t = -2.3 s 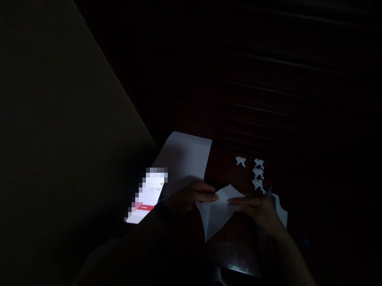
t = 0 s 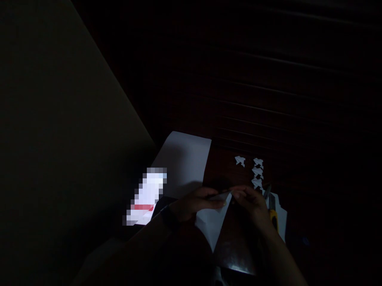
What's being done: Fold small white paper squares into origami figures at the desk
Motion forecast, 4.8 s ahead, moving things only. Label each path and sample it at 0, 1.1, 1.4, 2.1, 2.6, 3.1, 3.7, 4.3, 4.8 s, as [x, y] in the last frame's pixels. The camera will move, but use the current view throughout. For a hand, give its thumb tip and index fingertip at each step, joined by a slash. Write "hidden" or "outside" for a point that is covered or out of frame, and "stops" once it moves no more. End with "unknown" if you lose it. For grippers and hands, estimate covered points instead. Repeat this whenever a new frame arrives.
left hand: [225, 206]/[226, 205] [225, 212]/[223, 200] [225, 213]/[222, 200] [224, 214]/[222, 202] [224, 217]/[224, 202] [224, 208]/[228, 205] [225, 206]/[230, 211] [227, 214]/[229, 211] [226, 216]/[229, 214]
right hand: [236, 192]/[231, 190] [229, 193]/[231, 204] [229, 194]/[230, 202] [231, 192]/[229, 196] [232, 192]/[232, 197] [232, 193]/[231, 198] [231, 193]/[231, 201] [230, 192]/[229, 200] [230, 193]/[230, 204]

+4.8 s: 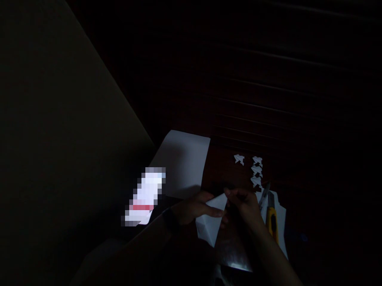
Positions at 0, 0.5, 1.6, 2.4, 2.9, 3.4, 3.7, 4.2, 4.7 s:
left hand: [225, 215]/[228, 212] [224, 214]/[228, 211] [225, 215]/[228, 213] [224, 199]/[231, 208] [224, 198]/[223, 210] [224, 197]/[222, 208] [224, 196]/[222, 208] [226, 204]/[214, 212] [224, 202]/[216, 209]

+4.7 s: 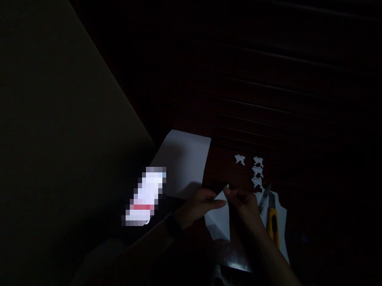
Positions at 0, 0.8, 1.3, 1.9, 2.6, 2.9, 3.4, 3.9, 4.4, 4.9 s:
partly folded white origami paper: [218, 215] [214, 217] [214, 219] [218, 216] [221, 210] [222, 210] [221, 209] [216, 212] [221, 207] [222, 207]
left hand: [225, 203]/[217, 209] [220, 189]/[221, 195] [218, 187]/[220, 193] [220, 190]/[219, 197] [222, 194]/[219, 202] [222, 193]/[219, 202] [221, 190]/[220, 196] [218, 187]/[217, 195] [219, 189]/[216, 200] [219, 190]/[212, 202]
right hand: [228, 191]/[227, 198] [222, 197]/[221, 204] [220, 198]/[219, 205] [223, 196]/[222, 202] [229, 191]/[228, 197] [229, 191]/[227, 196] [225, 196]/[227, 207] [220, 201]/[223, 211] [224, 197]/[229, 208] [227, 196]/[231, 205]

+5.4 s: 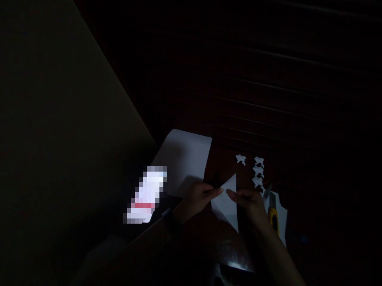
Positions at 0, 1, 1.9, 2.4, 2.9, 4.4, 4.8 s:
partly folded white origami paper: [226, 202] [217, 213] [220, 209] [231, 209] hidden [211, 221] [221, 194]
left hand: [220, 191]/[212, 202] [220, 190]/[217, 199] [219, 189]/[215, 199] [224, 194]/[221, 205] [219, 189]/[222, 193] [216, 207]/[216, 209] [215, 186]/[219, 181]
right hand: [231, 193]/[234, 201] [223, 201]/[226, 210] [227, 195]/[228, 202] [241, 186]/[241, 192] unknown

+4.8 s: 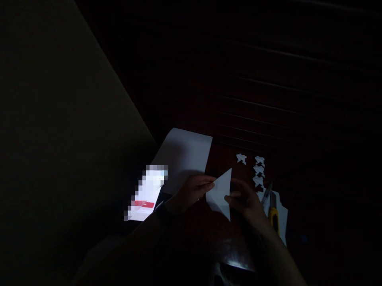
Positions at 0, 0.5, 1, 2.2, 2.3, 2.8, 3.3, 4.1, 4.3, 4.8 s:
partly folded white origami paper: [221, 193] [223, 199] [224, 197] [226, 211] [226, 212] [227, 193] [224, 192] [222, 200] [224, 194] [225, 188]
left hand: [215, 185]/[219, 180] [222, 201]/[226, 180] [218, 185]/[221, 185] [211, 186]/[217, 192] [211, 185]/[217, 192] [221, 191]/[223, 190] [219, 189]/[219, 191] [214, 187]/[219, 184] [212, 179]/[219, 174] [222, 195]/[222, 178]
right hand: [228, 197]/[231, 181] [230, 192]/[231, 184] [230, 192]/[227, 185] [231, 206]/[226, 201] [232, 207]/[225, 201] [235, 187]/[231, 188] [232, 192]/[231, 196] [237, 193]/[232, 191] [238, 190]/[234, 187] [236, 189]/[233, 188]

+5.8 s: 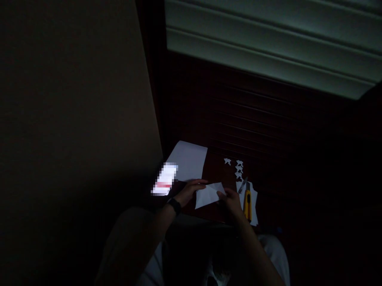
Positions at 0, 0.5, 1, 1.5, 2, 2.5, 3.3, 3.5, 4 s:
partly folded white origami paper: [209, 194] [208, 196] [210, 200] [211, 202] [212, 202] [213, 205] stops
left hand: [205, 187]/[207, 182] [207, 191]/[208, 187] [209, 193]/[210, 190] [209, 192]/[209, 188] [209, 194]/[211, 192] [211, 197]/[212, 195] [212, 197]/[212, 198] [212, 197]/[212, 198] [212, 201]/[211, 198]
right hand: [221, 193]/[219, 191] [219, 196]/[220, 189] [219, 195]/[219, 193] [218, 194]/[219, 193] [218, 197]/[220, 194] [218, 198]/[219, 194] stops

